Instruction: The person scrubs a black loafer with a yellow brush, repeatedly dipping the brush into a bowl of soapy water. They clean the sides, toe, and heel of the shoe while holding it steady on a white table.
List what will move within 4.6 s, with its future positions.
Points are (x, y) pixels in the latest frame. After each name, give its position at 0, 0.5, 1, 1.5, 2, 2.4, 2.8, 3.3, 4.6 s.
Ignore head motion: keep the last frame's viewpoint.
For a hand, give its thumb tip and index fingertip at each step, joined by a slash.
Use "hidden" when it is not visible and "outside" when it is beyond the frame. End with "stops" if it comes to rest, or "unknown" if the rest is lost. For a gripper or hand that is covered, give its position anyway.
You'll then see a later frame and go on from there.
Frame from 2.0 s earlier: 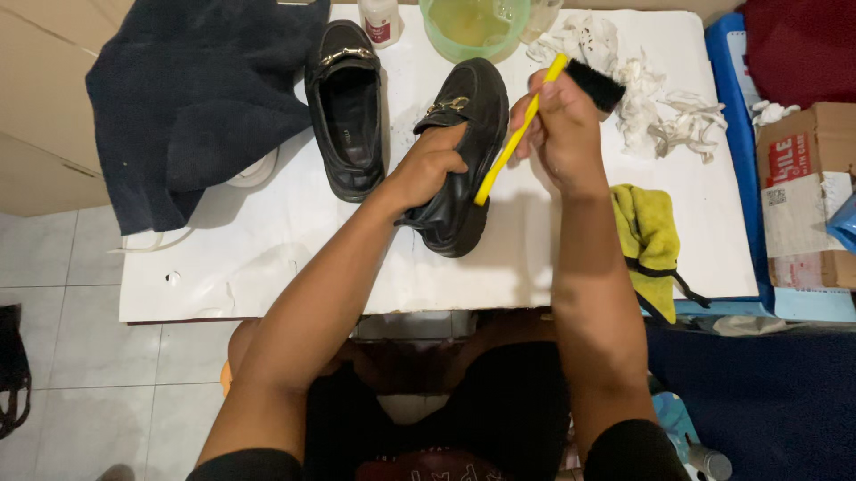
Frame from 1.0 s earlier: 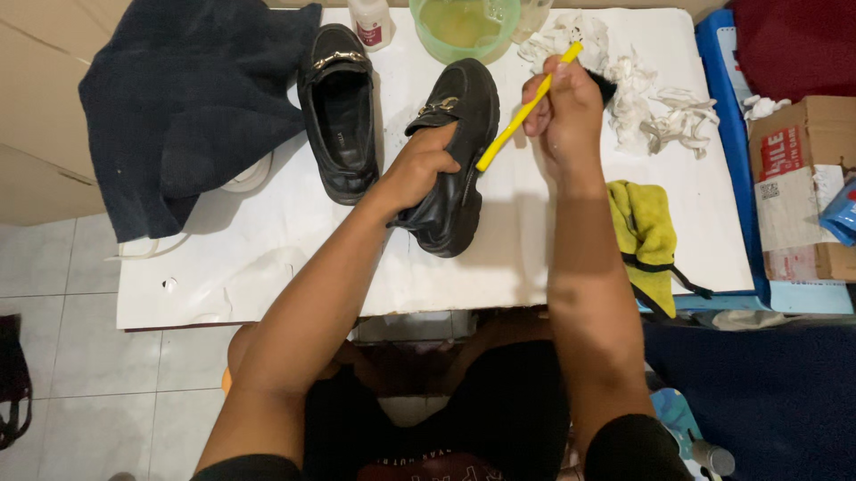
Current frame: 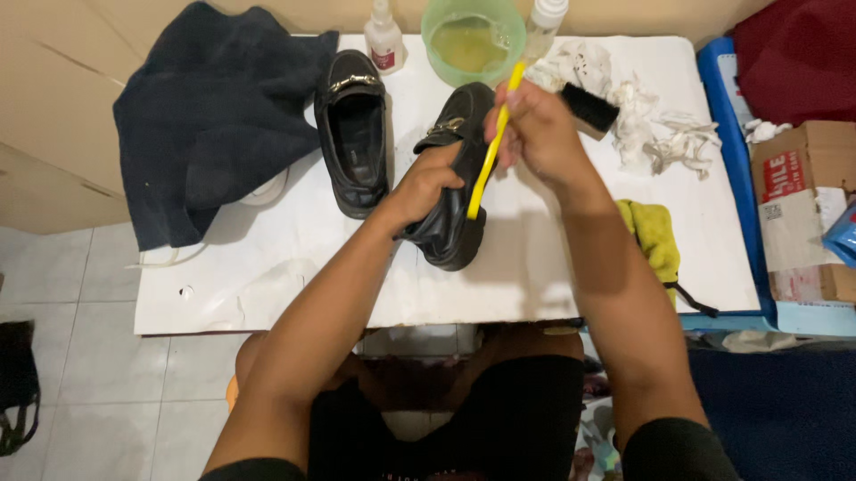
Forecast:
yellow long-handled brush: (496, 140) (515, 132) (490, 133) (513, 121) (524, 121) (530, 117) (507, 142) (517, 136) (517, 143)
left hand: (461, 183)/(455, 173) (462, 184)/(460, 172) (458, 183)/(493, 159) (459, 182)/(465, 169) (468, 183)/(462, 172) (458, 180)/(462, 169) (458, 180)/(461, 170) (460, 181)/(469, 168) (456, 178)/(456, 170)
right hand: (510, 93)/(496, 104) (535, 87)/(526, 94) (499, 83)/(494, 97) (533, 75)/(523, 86) (547, 70)/(533, 82) (557, 73)/(549, 86) (527, 99)/(516, 107) (537, 92)/(528, 101) (540, 106)/(530, 111)

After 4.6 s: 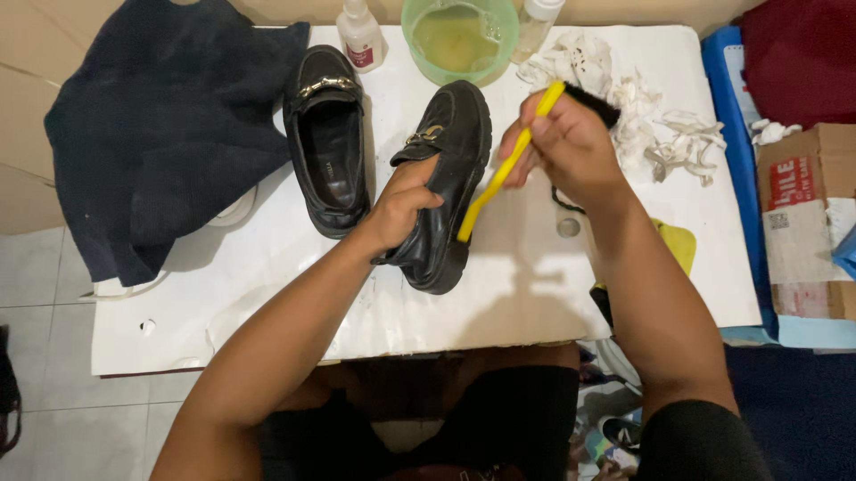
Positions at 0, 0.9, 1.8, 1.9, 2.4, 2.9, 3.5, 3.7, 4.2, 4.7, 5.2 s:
yellow long-handled brush: (510, 162) (522, 138) (533, 125) (502, 168) (494, 174) (498, 169) (537, 119) (522, 131) (520, 135) (566, 62) (520, 65)
left hand: (441, 201)/(442, 191) (441, 201)/(460, 179) (441, 202)/(453, 187) (439, 201)/(450, 187) (438, 200)/(466, 165) (437, 201)/(462, 182) (441, 200)/(450, 185) (438, 199)/(449, 185) (436, 199)/(461, 171) (438, 202)/(442, 190) (439, 199)/(445, 189)
right hand: (535, 123)/(523, 125) (548, 97)/(536, 101) (567, 84)/(556, 88) (522, 141)/(513, 131) (515, 128)/(506, 132) (523, 128)/(514, 130) (575, 80)/(561, 85) (548, 95)/(544, 90) (551, 99)/(540, 92) (620, 54)/(617, 54) (522, 77)/(534, 70)

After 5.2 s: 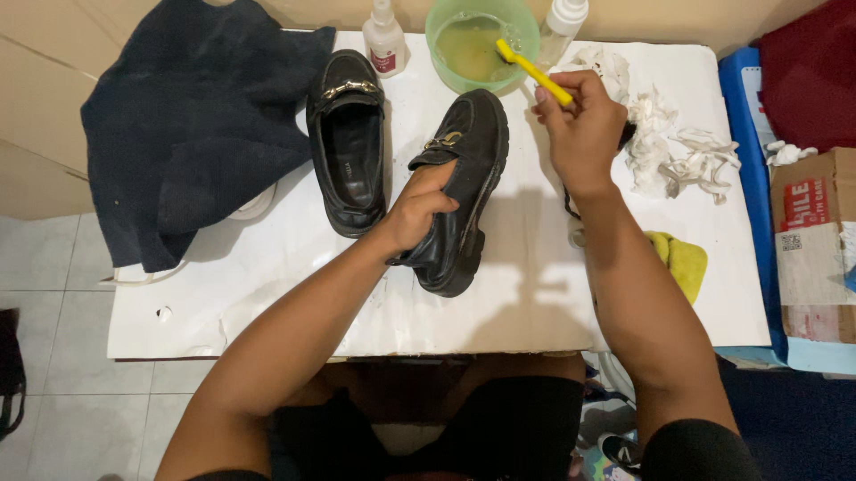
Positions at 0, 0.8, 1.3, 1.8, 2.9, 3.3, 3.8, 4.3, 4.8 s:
yellow long-handled brush: (540, 77) (554, 57) (538, 72) (545, 69) (560, 65) (559, 67) (562, 64) (563, 142) (507, 183)
left hand: (455, 204)/(461, 195) (455, 206)/(451, 195) (455, 206)/(452, 196) (464, 169)/(431, 186) (467, 169)/(444, 192) (465, 168)/(440, 193) (465, 172)/(448, 191) (466, 171)/(439, 191) (465, 169)/(428, 187)
right hand: (541, 90)/(553, 83) (599, 75)/(591, 74) (580, 95)/(578, 91) (589, 93)/(584, 89) (600, 83)/(597, 84) (603, 84)/(598, 84) (612, 80)/(602, 80) (622, 94)/(592, 108) (536, 136)/(522, 150)

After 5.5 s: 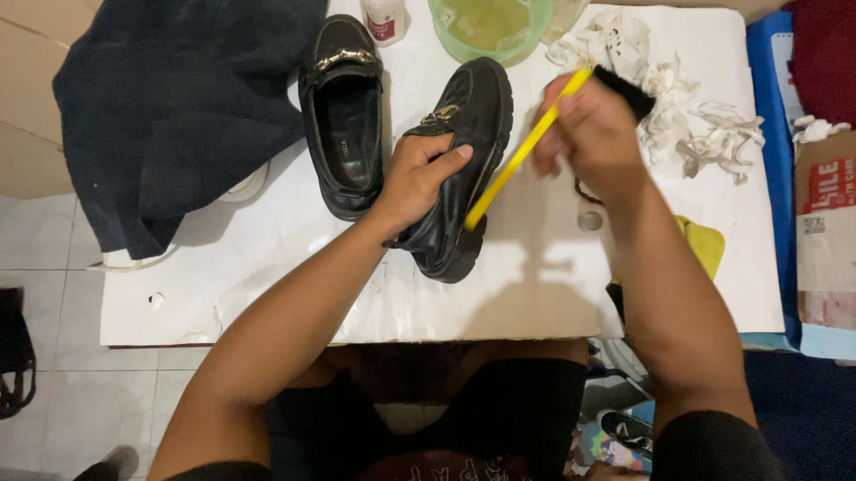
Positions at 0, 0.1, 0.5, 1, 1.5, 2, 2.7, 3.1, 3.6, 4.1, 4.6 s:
yellow long-handled brush: (527, 148) (520, 160) (518, 163) (524, 156) (531, 150) (520, 175) (518, 177) (532, 143) (517, 179) (494, 212) (504, 182)
left hand: (462, 150)/(461, 171) (464, 148)/(465, 169) (464, 146)/(428, 166) (462, 146)/(436, 169) (457, 149)/(462, 171) (464, 147)/(438, 173) (462, 147)/(454, 174) (453, 151)/(462, 169) stops
right hand: (564, 96)/(542, 107) (555, 108)/(533, 120) (549, 117)/(534, 125) (555, 109)/(540, 116) (570, 104)/(546, 108) (550, 135)/(534, 140) (539, 145)/(531, 147) (567, 95)/(544, 100) (539, 138)/(522, 140) (513, 163)/(494, 172) (532, 146)/(511, 141)

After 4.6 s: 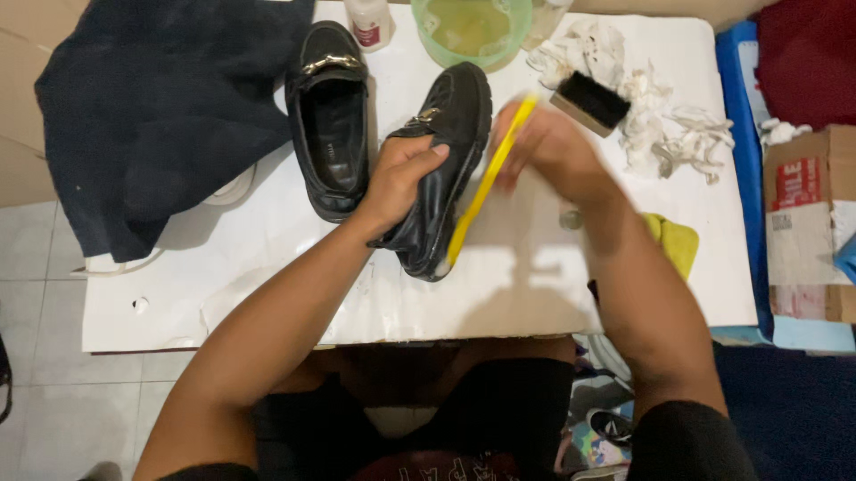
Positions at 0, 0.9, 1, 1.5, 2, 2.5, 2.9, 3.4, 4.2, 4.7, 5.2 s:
yellow long-handled brush: (488, 182) (497, 165) (493, 187) (473, 215) (485, 183) (507, 145) (477, 197) (504, 159) (472, 211) (482, 195) (507, 165)
left hand: (441, 151)/(448, 170) (442, 151)/(447, 171) (444, 152)/(444, 172) (445, 149)/(451, 167) (448, 153)/(454, 171) (444, 152)/(445, 171) (451, 150)/(418, 169) (453, 147)/(418, 167) (445, 153)/(451, 172) stops
right hand: (513, 147)/(494, 143) (529, 116)/(508, 126) (527, 163)/(514, 193) (489, 170)/(474, 178) (514, 149)/(497, 149) (539, 98)/(521, 104) (503, 162)/(483, 165) (530, 117)/(516, 122) (486, 171)/(475, 178) (511, 150)/(488, 155) (534, 118)/(514, 124)

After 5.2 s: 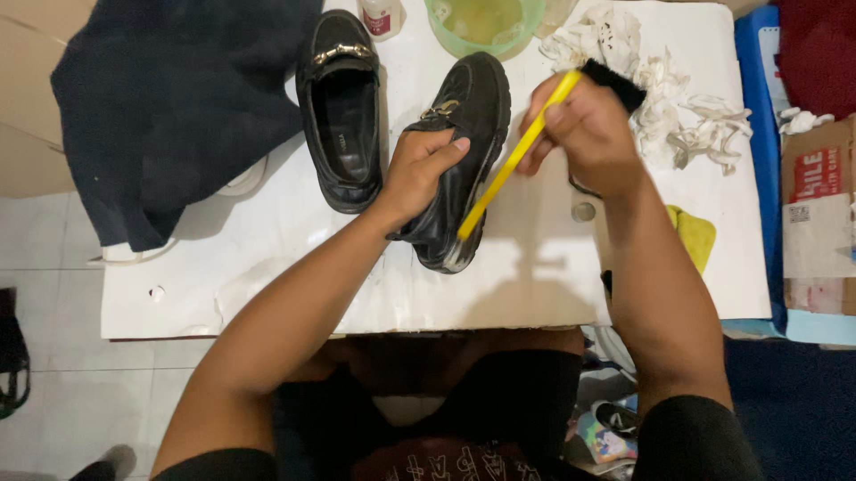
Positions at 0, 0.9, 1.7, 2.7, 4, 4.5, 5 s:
black loafer with gold buckle: (456, 162) (453, 164) (436, 158) (439, 160) stops
yellow long-handled brush: (518, 156) (510, 161) (569, 117) (545, 109) (533, 138) (530, 144) (532, 153)
left hand: (455, 144)/(461, 163) (463, 142)/(427, 162) (461, 144)/(435, 174) (458, 146)/(430, 171) (457, 147)/(427, 171) (458, 148)/(428, 171) (468, 152)/(446, 170)
right hand: (547, 109)/(525, 115) (539, 116)/(523, 130) (592, 77)/(595, 79) (569, 76)/(570, 81) (553, 103)/(550, 105) (544, 111)/(545, 112) (544, 121)/(544, 123)

